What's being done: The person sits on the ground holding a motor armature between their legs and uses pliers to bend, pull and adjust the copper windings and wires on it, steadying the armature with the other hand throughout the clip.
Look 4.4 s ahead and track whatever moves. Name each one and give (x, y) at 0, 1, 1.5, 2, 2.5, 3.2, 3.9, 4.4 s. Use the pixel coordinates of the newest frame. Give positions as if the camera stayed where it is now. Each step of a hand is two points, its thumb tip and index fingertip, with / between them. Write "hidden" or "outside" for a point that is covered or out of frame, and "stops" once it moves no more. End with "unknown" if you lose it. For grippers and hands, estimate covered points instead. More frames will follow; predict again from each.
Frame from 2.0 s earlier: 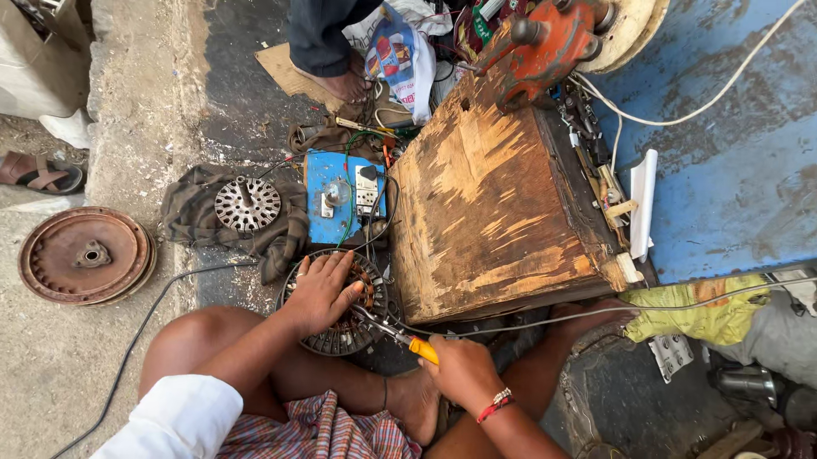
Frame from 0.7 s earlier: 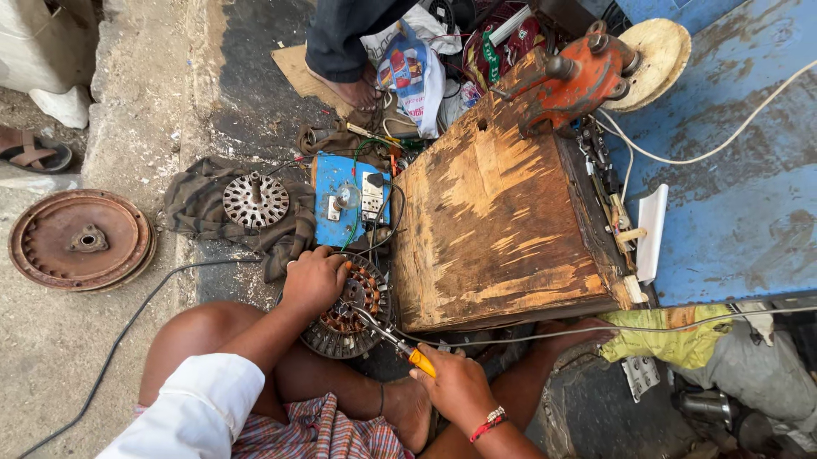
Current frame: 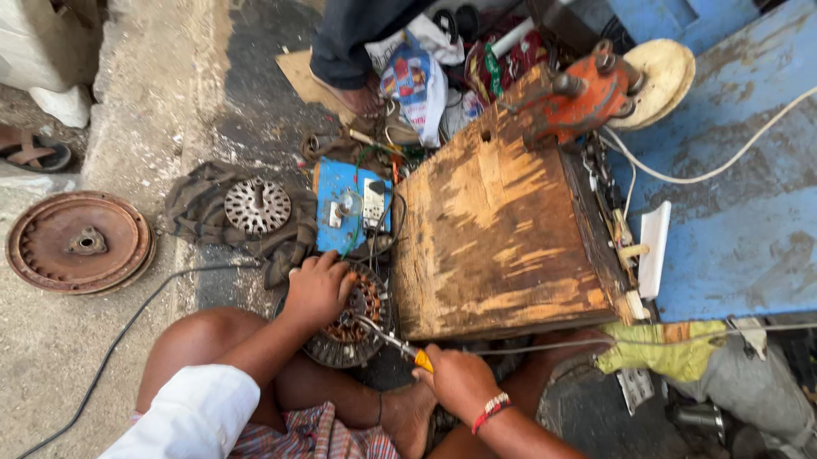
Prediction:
yellow and red handled pliers: (408, 351) (408, 338) (423, 339) (424, 380) (402, 369) (390, 371) (379, 368) (389, 384)
copper-wound motor armature: (345, 306) (345, 311) (359, 331) (359, 332) (346, 319) (345, 316) (341, 312) (338, 315)
left hand: (362, 271)/(352, 255) (359, 346)/(359, 267) (379, 366)/(388, 294) (368, 372)/(383, 300) (356, 356)/(368, 283) (360, 350)/(367, 277) (352, 350)/(361, 273) (325, 361)/(351, 274)
right hand: (413, 376)/(431, 364) (422, 358)/(438, 343) (449, 361)/(459, 342) (421, 395)/(427, 384) (408, 391)/(419, 375) (392, 377)/(402, 363) (382, 379)/(388, 369) (394, 408)/(388, 404)

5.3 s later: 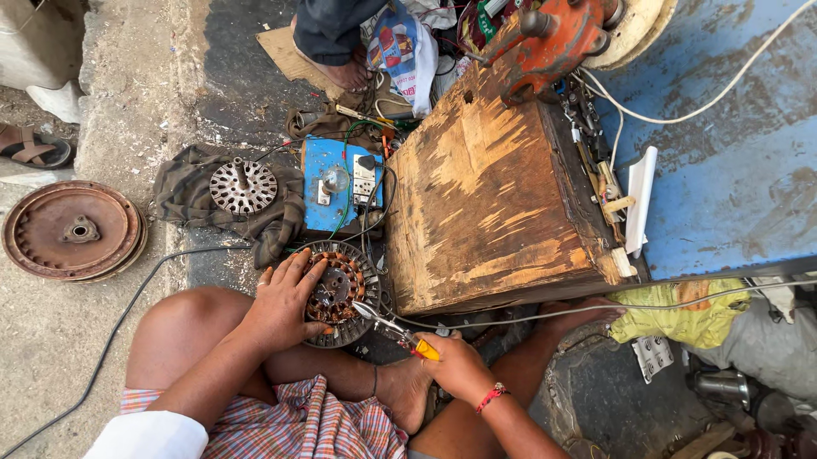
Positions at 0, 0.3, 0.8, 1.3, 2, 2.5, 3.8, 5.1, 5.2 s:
yellow and red handled pliers: (407, 340) (408, 337) (408, 338) (407, 326) (404, 334) (403, 336) (400, 330) (401, 325) (403, 324)
left hand: (326, 330)/(326, 251) (328, 347)/(313, 275) (358, 360)/(360, 345) (325, 266)/(323, 258) (347, 244)/(347, 245) (346, 248)/(344, 252) (341, 246)/(337, 249) (345, 240)/(343, 239) (344, 240)/(341, 240)
right hand: (427, 360)/(416, 335) (430, 355)/(418, 332) (430, 353)/(423, 328) (429, 346)/(427, 326) (402, 352)/(429, 350) (400, 356)/(424, 358) (401, 345)/(426, 341) (428, 360)/(417, 358) (430, 360)/(419, 356)

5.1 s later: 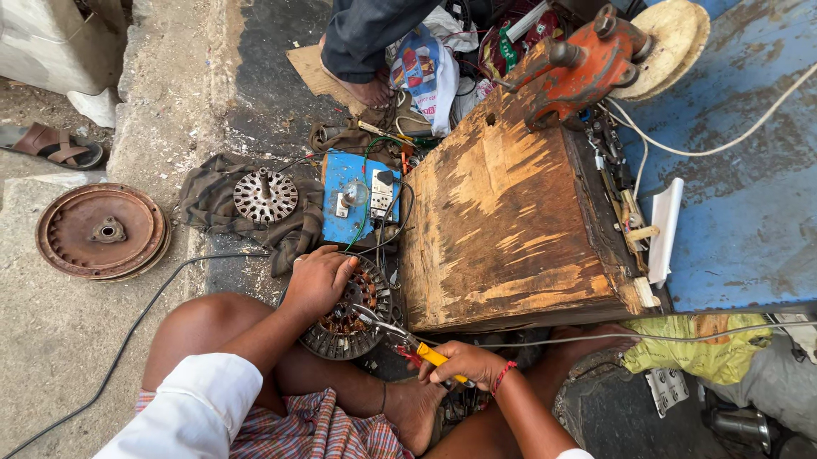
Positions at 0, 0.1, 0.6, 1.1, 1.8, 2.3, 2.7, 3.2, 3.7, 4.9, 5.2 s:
yellow and red handled pliers: (411, 342) (413, 340) (415, 341) (416, 345) (414, 340) (416, 342) (409, 343) (397, 350) (396, 353) (402, 345) (400, 345)
left hand: (362, 253)/(359, 252) (360, 253)/(357, 253) (367, 256)/(362, 255) (367, 254)/(362, 257) (376, 325)/(364, 255) (360, 341)/(358, 262) (371, 263)/(356, 245) (360, 250)/(335, 246) (372, 247)/(350, 239) (361, 240)/(339, 239) (361, 238)/(338, 242)
right hand: (437, 379)/(425, 376) (438, 379)/(427, 375) (433, 367)/(439, 356) (432, 376)/(431, 367) (417, 362)/(440, 354) (424, 364)/(446, 356) (416, 357)/(441, 350) (397, 366)/(420, 357) (389, 355)/(411, 341) (412, 357)/(413, 335) (400, 364)/(422, 360)

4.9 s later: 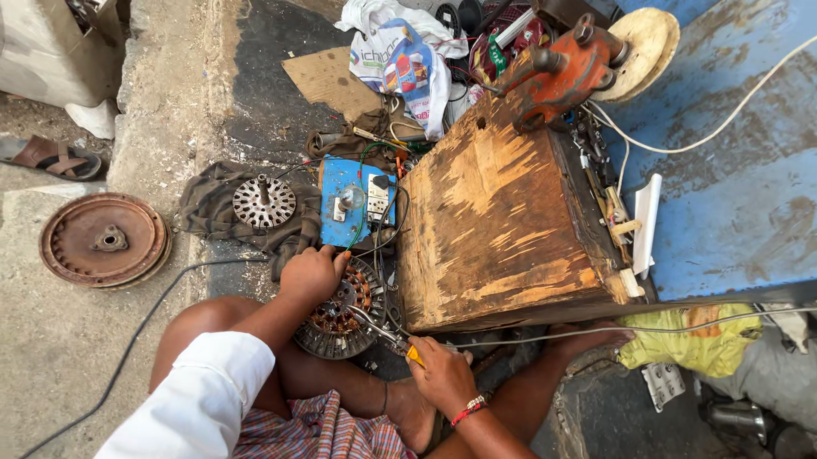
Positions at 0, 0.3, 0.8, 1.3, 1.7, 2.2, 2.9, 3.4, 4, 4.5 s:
yellow and red handled pliers: (401, 346) (399, 345) (409, 336) (416, 314) (411, 339) (408, 336) (409, 326) (397, 348) (383, 361) (380, 363)
left hand: (358, 242)/(337, 243) (359, 241)/(336, 245) (356, 244)/(339, 250) (353, 240)/(339, 252) (377, 285)/(351, 239) (362, 335)/(356, 263) (366, 329)/(358, 258) (367, 254)/(328, 234) (375, 252)/(333, 247) (382, 252)/(339, 245)
right hand: (411, 357)/(412, 335) (400, 364)/(421, 360) (417, 350)/(431, 339) (448, 335)/(446, 326) (418, 353)/(433, 340) (416, 361)/(431, 348) (432, 362)/(445, 351) (403, 366)/(417, 355) (378, 366)/(395, 359) (371, 362)/(385, 353)

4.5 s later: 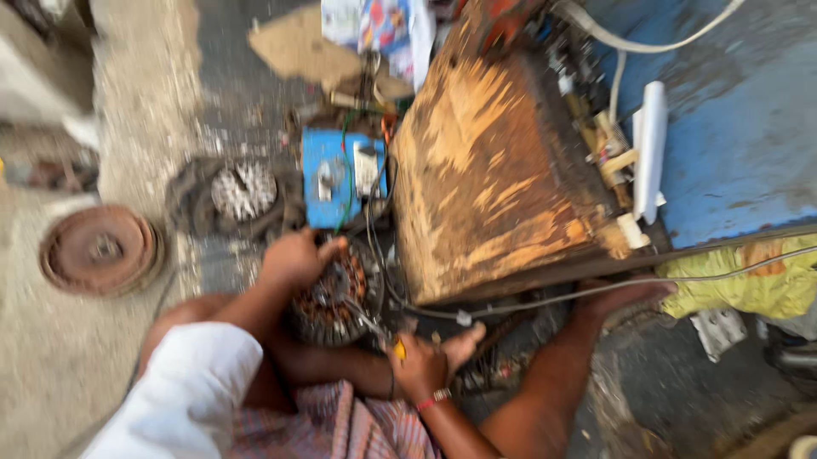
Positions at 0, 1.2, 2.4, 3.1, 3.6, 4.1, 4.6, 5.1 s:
yellow and red handled pliers: (388, 340) (389, 323) (401, 298) (401, 306) (406, 300) (412, 302) (416, 299) (418, 292)
left hand: (363, 227)/(322, 225) (340, 219)/(308, 212) (333, 218)/(305, 228) (357, 314)/(336, 228) (352, 314)/(344, 237) (351, 311)/(345, 238) (356, 312)/(348, 237) (356, 312)/(351, 236)
right hand: (379, 340)/(393, 330) (406, 344)/(410, 316) (413, 327)/(436, 317) (416, 327)/(424, 301) (425, 319)/(426, 294) (432, 327)/(441, 307) (457, 304)/(452, 296) (463, 316)/(456, 304)

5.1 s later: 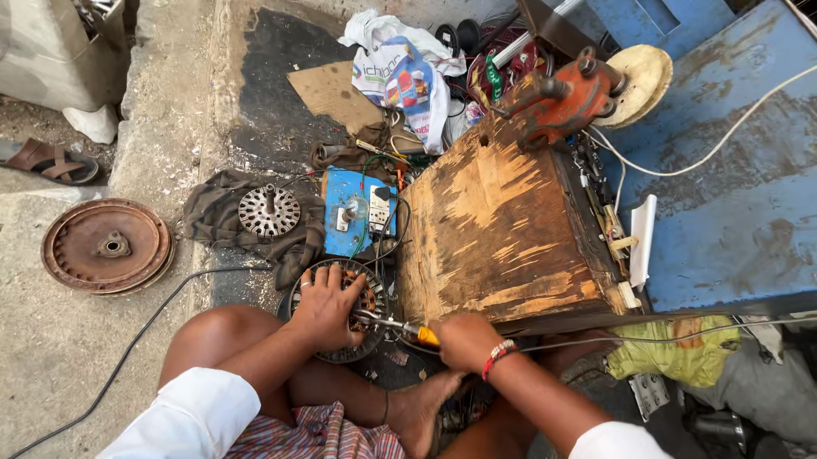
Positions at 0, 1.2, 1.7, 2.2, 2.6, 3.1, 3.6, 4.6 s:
yellow and red handled pliers: (410, 329) (400, 342) (395, 362) (397, 364) (404, 347) (393, 365) (389, 365) (387, 363)
left hand: (362, 340)/(366, 268) (356, 343)/(366, 270) (353, 347)/(371, 278) (376, 297)/(372, 261) (365, 286)/(370, 261) (363, 287)/(371, 261) (371, 287)/(364, 257) (372, 276)/(368, 256)
right hand: (450, 356)/(444, 344) (471, 348)/(459, 368) (437, 370)/(415, 356) (414, 379)/(417, 359) (414, 381)/(418, 363) (395, 375)/(400, 369) (375, 382)/(382, 381) (384, 382)/(396, 378)

